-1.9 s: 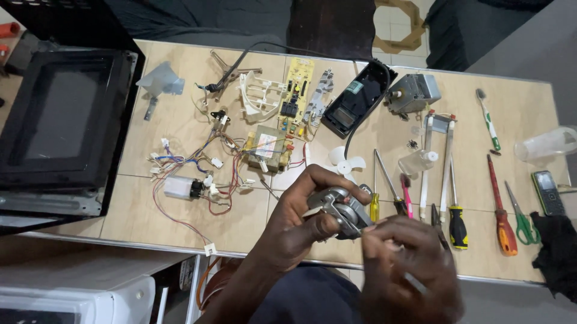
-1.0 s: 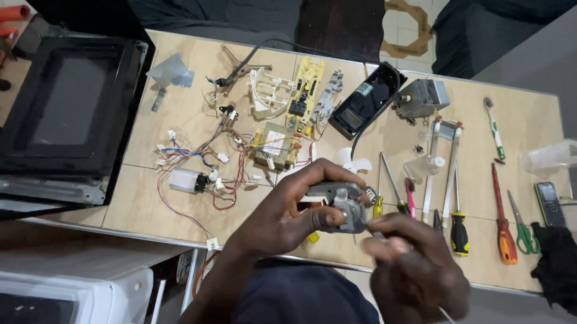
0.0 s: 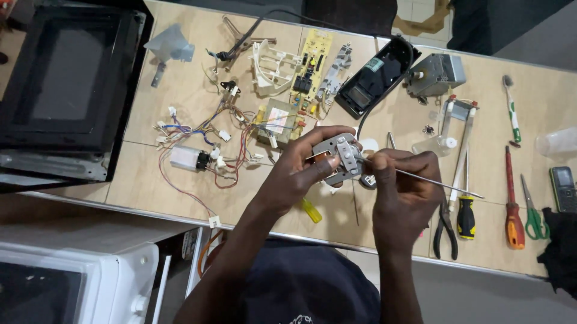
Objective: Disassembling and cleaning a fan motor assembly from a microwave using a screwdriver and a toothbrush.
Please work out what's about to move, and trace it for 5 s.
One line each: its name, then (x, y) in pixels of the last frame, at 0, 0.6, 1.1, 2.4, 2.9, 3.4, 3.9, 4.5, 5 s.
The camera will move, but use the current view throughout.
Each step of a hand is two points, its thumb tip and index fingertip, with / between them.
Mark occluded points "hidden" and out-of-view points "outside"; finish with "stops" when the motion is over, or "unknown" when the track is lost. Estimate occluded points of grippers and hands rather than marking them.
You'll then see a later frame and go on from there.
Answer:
fan motor with copper coil: (337, 160) (336, 173) (340, 160) (344, 143) (348, 143) (343, 146) (345, 147) (342, 148) (344, 156)
long thin metal rod: (420, 178) (417, 162) (428, 171) (424, 158) (432, 167) (423, 164) (423, 167) (461, 177) (436, 171)
left hand: (337, 155)/(351, 129) (344, 171)/(342, 141) (351, 156)/(335, 137) (343, 144)/(343, 117) (347, 143)/(350, 116) (342, 148)/(349, 115) (345, 149)/(348, 122) (342, 147)/(342, 122) (344, 158)/(345, 128)
right hand: (381, 150)/(393, 165) (375, 159)/(386, 166) (387, 150)/(395, 168) (383, 136)/(389, 150) (394, 142)/(397, 155) (389, 148)/(398, 161) (387, 151)/(399, 162) (449, 151)/(435, 154) (402, 149)/(407, 166)

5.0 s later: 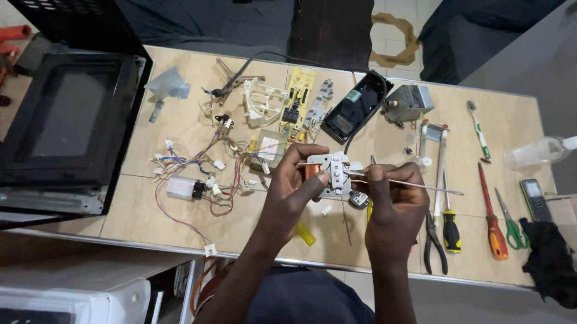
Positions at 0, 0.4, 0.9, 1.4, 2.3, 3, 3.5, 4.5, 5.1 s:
fan motor with copper coil: (328, 176) (329, 181) (325, 179) (332, 182) (337, 172) (315, 165) (321, 164) (303, 164) (314, 165)
long thin metal rod: (407, 184) (399, 181) (415, 182) (436, 207) (421, 189) (376, 220) (383, 210) (322, 201) (348, 199)
left hand: (328, 177)/(327, 151) (332, 188)/(333, 160) (326, 181)/(327, 158) (332, 183)/(333, 155) (352, 215)/(340, 146) (288, 134)/(336, 146) (302, 137)/(346, 151) (283, 136)/(320, 152) (293, 139)/(329, 153)
right hand: (376, 166)/(383, 181) (359, 170)/(371, 181) (400, 165)/(402, 176) (398, 193)/(407, 200) (396, 173)/(402, 195) (343, 190)/(361, 211) (347, 186)/(368, 204) (329, 218)/(332, 216) (419, 250)/(410, 259)

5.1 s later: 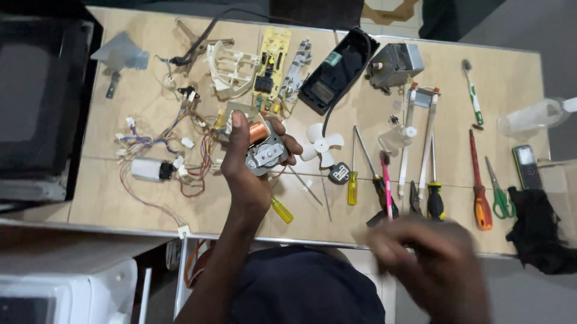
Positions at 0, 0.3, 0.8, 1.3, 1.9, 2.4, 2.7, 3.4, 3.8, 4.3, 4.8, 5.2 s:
fan motor with copper coil: (264, 147) (272, 163) (271, 156) (248, 138) (246, 143) (253, 154) (252, 158) (251, 156) (256, 162) (265, 154) (281, 148) (283, 146)
long thin metal rod: (305, 184) (308, 187) (363, 203) (293, 198) (299, 196) (293, 207) (298, 208) (274, 226) (276, 218) (279, 210) (349, 193) (349, 192)
left hand: (235, 117)/(284, 131) (237, 142)/(287, 145) (236, 134)/(278, 126) (239, 101)/(258, 108) (250, 112)/(260, 123) (228, 116)/(269, 125) (232, 119)/(275, 131) (244, 122)/(269, 129) (250, 125)/(272, 133) (249, 116)/(277, 138) (247, 120)/(288, 142) (245, 115)/(294, 142)
right hand: (378, 242)/(372, 249) (314, 198)/(328, 196) (340, 192)/(360, 197) (269, 169)/(294, 189) (280, 171)/(307, 186) (284, 182)/(311, 194) (288, 185)/(312, 197) (274, 191)/(302, 218) (277, 191)/(308, 207) (272, 170)/(279, 182) (343, 156)/(357, 174) (344, 154)/(360, 173)

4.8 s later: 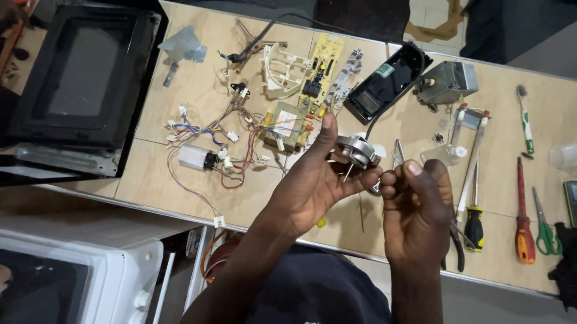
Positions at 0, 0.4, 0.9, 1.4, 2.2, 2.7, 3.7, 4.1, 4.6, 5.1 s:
fan motor with copper coil: (353, 151) (353, 149) (348, 150) (331, 154) (314, 146) (316, 149) (332, 152) (337, 152) (322, 148) (329, 144)
long thin metal rod: (433, 202) (434, 201) (429, 201) (420, 213) (337, 201) stops
black needle-nose pliers: (456, 245) (456, 245) (456, 245) (456, 245) (456, 245) (456, 245) (474, 240) (348, 233) (332, 230) (337, 223)
left hand: (327, 120)/(358, 146) (324, 115)/(362, 146) (328, 119)/(361, 145) (318, 117)/(342, 122) (323, 151)/(322, 130) (315, 156)/(323, 131) (317, 148)/(342, 122) (332, 121)/(348, 121) (299, 113)/(325, 117) (303, 105)/(340, 112)
right hand: (410, 166)/(424, 186) (413, 164)/(427, 185) (402, 167)/(420, 189) (385, 178)/(399, 199) (332, 217)/(344, 215) (459, 229)/(459, 233) (470, 264)/(461, 246) (381, 272)/(329, 247) (371, 261)/(337, 250) (364, 230)/(356, 264)

